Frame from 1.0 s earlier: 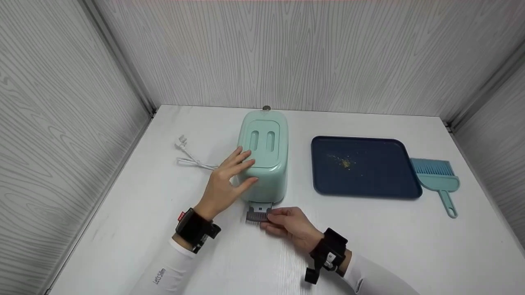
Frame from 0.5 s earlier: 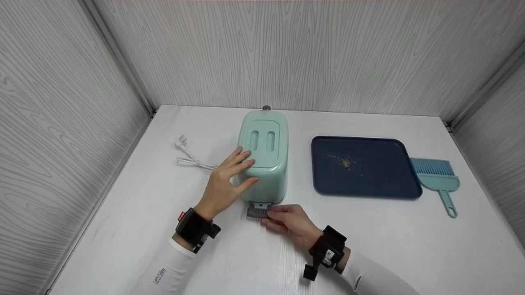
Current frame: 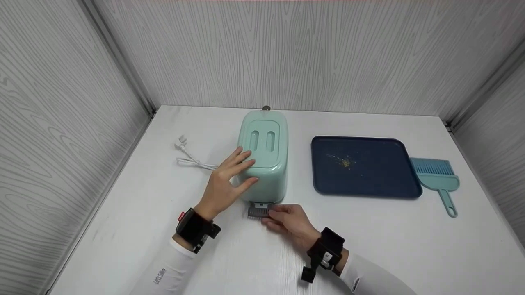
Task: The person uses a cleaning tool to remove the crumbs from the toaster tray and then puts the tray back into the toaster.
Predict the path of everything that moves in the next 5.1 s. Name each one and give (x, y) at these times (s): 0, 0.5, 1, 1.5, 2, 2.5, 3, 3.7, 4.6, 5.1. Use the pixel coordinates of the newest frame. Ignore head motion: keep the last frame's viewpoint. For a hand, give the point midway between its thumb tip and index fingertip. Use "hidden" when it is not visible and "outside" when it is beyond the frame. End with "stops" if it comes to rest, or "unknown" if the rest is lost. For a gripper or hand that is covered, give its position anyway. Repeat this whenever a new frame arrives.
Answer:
right hand: (266, 207) (268, 204) (267, 203) (266, 204) (266, 204) (266, 203) (266, 202) (275, 197) stops

